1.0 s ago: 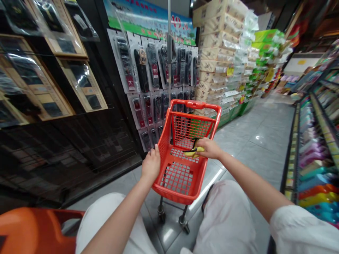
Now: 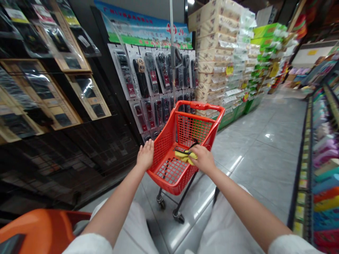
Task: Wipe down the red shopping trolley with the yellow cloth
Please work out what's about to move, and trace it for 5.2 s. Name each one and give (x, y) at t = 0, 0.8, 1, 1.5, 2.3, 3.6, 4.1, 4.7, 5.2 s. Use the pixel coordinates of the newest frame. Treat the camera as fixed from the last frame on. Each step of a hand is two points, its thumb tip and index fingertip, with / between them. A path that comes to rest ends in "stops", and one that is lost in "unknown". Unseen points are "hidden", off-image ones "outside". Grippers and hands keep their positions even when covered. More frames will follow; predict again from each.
red shopping trolley: (184, 147) (181, 147) (179, 145) (175, 149) (164, 152) (162, 155) (166, 157) (166, 154) (171, 151)
yellow and black cloth: (186, 155) (190, 143) (183, 150) (184, 146) (191, 140) hidden (221, 124) (218, 119) (219, 133)
left hand: (149, 152)/(153, 142) (170, 158)/(168, 161) (179, 165)/(175, 168) (165, 168)/(163, 172) (141, 172)/(139, 181) (187, 160)/(183, 166) (190, 160)/(185, 167) (189, 158)/(185, 165) (189, 154)/(182, 161)
right hand: (189, 158)/(187, 153) (193, 147)/(192, 144) (187, 154)/(185, 149) (188, 150)/(184, 144) (196, 146)/(193, 140) unknown

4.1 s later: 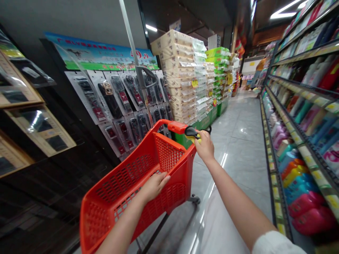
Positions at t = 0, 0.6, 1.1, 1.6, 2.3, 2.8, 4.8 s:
red shopping trolley: (146, 180) (146, 177) (151, 172) (148, 172) (144, 175) (143, 175) (138, 177)
yellow and black cloth: (194, 133) (191, 129) (194, 143) (177, 147) (183, 141) (180, 146) (185, 145)
left hand: (171, 177)/(168, 185) (170, 175)/(168, 183) (170, 171)/(164, 180) (170, 168)/(167, 176) (167, 170)/(164, 178) (166, 169)/(162, 178) (152, 174)/(157, 184)
right hand: (196, 138)/(196, 131) (187, 129)/(188, 130) (197, 141)/(200, 134) (180, 151)/(179, 140) (182, 149)/(184, 139) (179, 153)/(181, 142) (180, 151)/(184, 144)

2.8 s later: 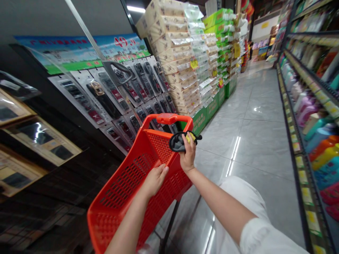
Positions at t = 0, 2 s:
yellow and black cloth: (182, 140) (188, 137)
left hand: (169, 168)/(167, 177) (155, 175)/(163, 183)

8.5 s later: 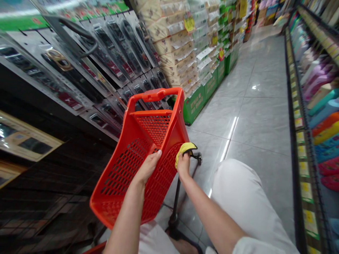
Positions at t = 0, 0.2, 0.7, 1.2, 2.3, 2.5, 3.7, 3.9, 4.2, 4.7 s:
yellow and black cloth: (184, 150) (175, 149) (176, 156) (185, 144) (177, 137) (174, 149) (170, 156) (175, 148) (182, 137) (175, 123)
left hand: (163, 152)/(171, 155) (163, 151)/(170, 154) (162, 151)/(169, 154) (162, 152)/(170, 156) (155, 149)/(168, 154) stops
right hand: (181, 153)/(181, 147) (169, 160)/(169, 150) (169, 167)/(167, 158) (184, 145)/(183, 144) (175, 138)/(171, 135) (172, 151)/(168, 147) (172, 160)/(169, 162) unknown

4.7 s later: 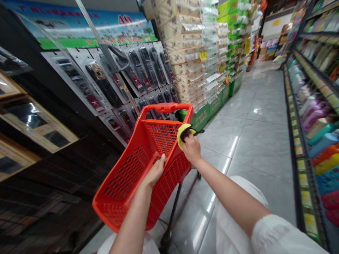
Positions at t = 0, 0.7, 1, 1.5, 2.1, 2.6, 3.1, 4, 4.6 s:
yellow and black cloth: (185, 134) (183, 139) (179, 144) (181, 140) (186, 134) (176, 160) (170, 169) (187, 151) (183, 138)
left hand: (166, 154)/(175, 160) (163, 153)/(177, 161) (160, 153)/(178, 161) (158, 151)/(178, 158) (160, 152)/(177, 157) (159, 151)/(176, 156) (158, 150)/(175, 158) (165, 152)/(176, 158) (170, 155)/(177, 159)
right hand: (184, 138)/(180, 133) (184, 149)/(176, 141) (182, 155)/(173, 148) (184, 149)/(177, 143) (185, 143)/(182, 140) (178, 164)/(173, 157) (175, 176)/(166, 170) (184, 151)/(184, 148) (180, 139)/(180, 135)

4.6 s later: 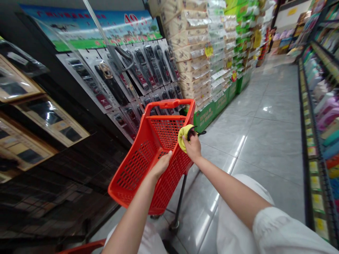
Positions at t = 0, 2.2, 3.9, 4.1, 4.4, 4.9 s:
red shopping trolley: (156, 154) (160, 149) stops
yellow and black cloth: (186, 135) (191, 146) (184, 153) (184, 152) (183, 164) (191, 147)
left hand: (174, 151)/(181, 155) (170, 151)/(178, 146) (168, 153)/(176, 150) unknown
right hand: (184, 136)/(184, 132) (186, 144)/(188, 143) (183, 144)/(186, 144) (187, 143)/(191, 139) (177, 165)/(187, 156) (190, 150)/(194, 142)

